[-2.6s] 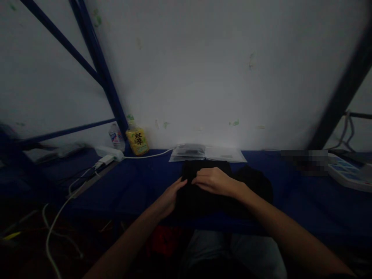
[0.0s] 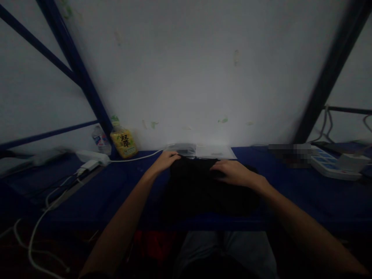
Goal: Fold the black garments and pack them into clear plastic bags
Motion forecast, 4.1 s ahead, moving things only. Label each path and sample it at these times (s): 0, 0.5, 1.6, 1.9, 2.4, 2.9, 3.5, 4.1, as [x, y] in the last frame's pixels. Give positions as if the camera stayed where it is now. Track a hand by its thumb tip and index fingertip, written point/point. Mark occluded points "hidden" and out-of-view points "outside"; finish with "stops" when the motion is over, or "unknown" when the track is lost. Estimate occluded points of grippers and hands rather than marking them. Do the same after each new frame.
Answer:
left hand: [181, 157]/[180, 162] [181, 165]/[180, 159] [184, 215]/[184, 212] [178, 218]/[175, 217] [180, 215]/[180, 216] [179, 224]/[181, 214] [197, 180]/[193, 168] [192, 156]/[193, 150]
right hand: [218, 178]/[210, 171] [222, 166]/[225, 167] [238, 167]/[236, 167] [238, 161]/[236, 161] [244, 218]/[243, 214] [259, 202]/[261, 207] [207, 177]/[204, 167] [199, 158]/[201, 155]

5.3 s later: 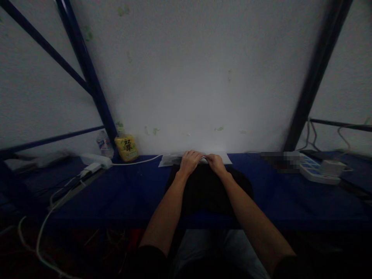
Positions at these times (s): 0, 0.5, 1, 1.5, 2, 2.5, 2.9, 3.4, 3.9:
black garment: [187, 158] [205, 154] [202, 158] [206, 158] [205, 160] [209, 153] [219, 151] [197, 149] [180, 186]
clear plastic bag: [192, 157] [205, 155] [202, 156] [206, 154] [203, 155] [197, 157] [204, 156] [210, 156] [210, 156]
left hand: [202, 158]/[202, 157] [190, 153]/[190, 152] [196, 155]/[196, 154] [203, 158]/[203, 157] [198, 158]/[201, 155] [196, 157]/[197, 155] [200, 158]/[203, 154] [194, 142]/[203, 148] unknown
right hand: [205, 158]/[202, 157] [221, 151]/[220, 150] [209, 156]/[206, 155] [211, 158]/[210, 155] [210, 159]/[204, 155] [215, 144]/[213, 144] [227, 143]/[226, 144] [207, 153]/[200, 154] [194, 181]/[185, 180]

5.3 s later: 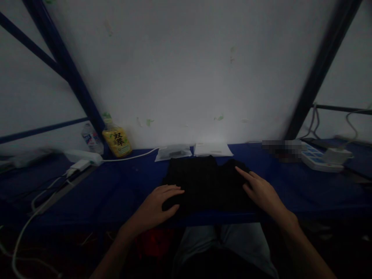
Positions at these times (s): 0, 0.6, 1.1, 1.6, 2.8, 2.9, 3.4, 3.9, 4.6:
black garment: [207, 185] [212, 184] [210, 177] [212, 184] [213, 184] [220, 185] stops
black garment: [176, 153] [176, 153] [176, 153] [176, 153] [177, 152] [177, 152] [195, 134] [203, 136] [216, 141]
clear plastic bag: [174, 153] [174, 153] [174, 153] [174, 153] [176, 151] [175, 151] [192, 134] [205, 150] [215, 141]
left hand: [178, 205]/[184, 193] [173, 201]/[183, 195] [174, 150]/[173, 147] [175, 163]/[172, 154] [184, 156]/[184, 151] [185, 156]/[187, 151] [193, 128]/[193, 127] [222, 146]/[222, 141] [200, 137]/[200, 135]
right hand: [246, 182]/[238, 167] [239, 186]/[224, 176] [217, 154]/[215, 150] [226, 163]/[223, 160] [202, 166]/[200, 162] [202, 166]/[200, 163] [210, 148]/[209, 141] [224, 142]/[220, 139] [235, 136]/[231, 141]

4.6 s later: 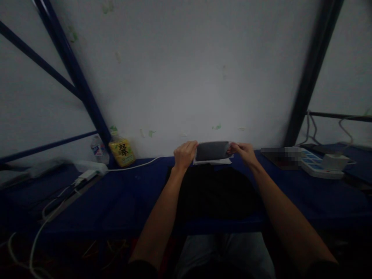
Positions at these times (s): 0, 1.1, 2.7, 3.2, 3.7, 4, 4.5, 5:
black garment: [210, 150] [210, 163] [180, 195] [188, 191] [198, 196] [196, 194] [203, 195] [202, 193]
clear plastic bag: [210, 150] [210, 157] stops
left hand: [198, 146]/[198, 144] [206, 162]/[208, 159] unknown
right hand: [231, 145]/[228, 149] [218, 164]/[209, 159] [193, 186]/[183, 180] [214, 180]/[205, 177] [226, 189]/[220, 192] [197, 201]/[199, 196] [242, 179]/[233, 167] [238, 186]/[226, 177]

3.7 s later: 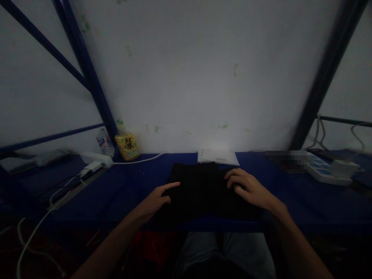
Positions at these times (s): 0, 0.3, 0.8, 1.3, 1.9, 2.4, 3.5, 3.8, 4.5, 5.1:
black garment: [206, 191] [204, 190] [210, 191] [209, 190] [206, 183] [210, 192] [211, 192] [210, 192] [206, 191] [206, 190]
left hand: [171, 202]/[182, 184] [176, 203]/[183, 182] [172, 200]/[182, 176] [173, 206]/[179, 187] [177, 155]/[175, 156] [192, 196]/[192, 177] [199, 170]/[198, 170] [201, 170]/[196, 166] [188, 168]/[184, 165] [184, 167]/[181, 162]
right hand: [233, 187]/[226, 189] [203, 197]/[205, 193] [248, 178]/[239, 166] [244, 185]/[232, 176] [220, 157]/[219, 156] [229, 170]/[231, 171] [222, 168]/[222, 170] [211, 164]/[210, 164] [212, 167]/[211, 165] [213, 167]/[212, 163]

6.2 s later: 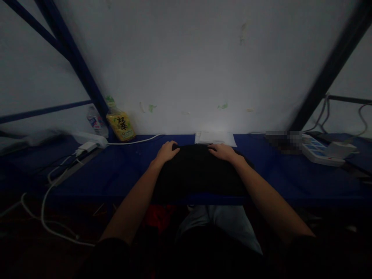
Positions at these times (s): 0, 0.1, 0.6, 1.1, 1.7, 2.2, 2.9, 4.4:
black garment: [201, 171] [201, 172] [200, 170] [198, 171] [198, 171] [198, 171] [198, 167] [193, 168]
left hand: [179, 149]/[177, 145] [179, 149]/[178, 145] [176, 147]/[176, 145] [176, 148]/[176, 145] [175, 147]/[176, 145] [175, 146]/[176, 144] [172, 142]/[175, 136] [222, 179]/[222, 169]
right hand: [209, 150]/[208, 147] [209, 150]/[208, 147] [209, 150]/[208, 145] [209, 150]/[207, 146] [209, 150]/[207, 145] [209, 151]/[208, 145] [216, 139]/[214, 138] [217, 153]/[216, 154]

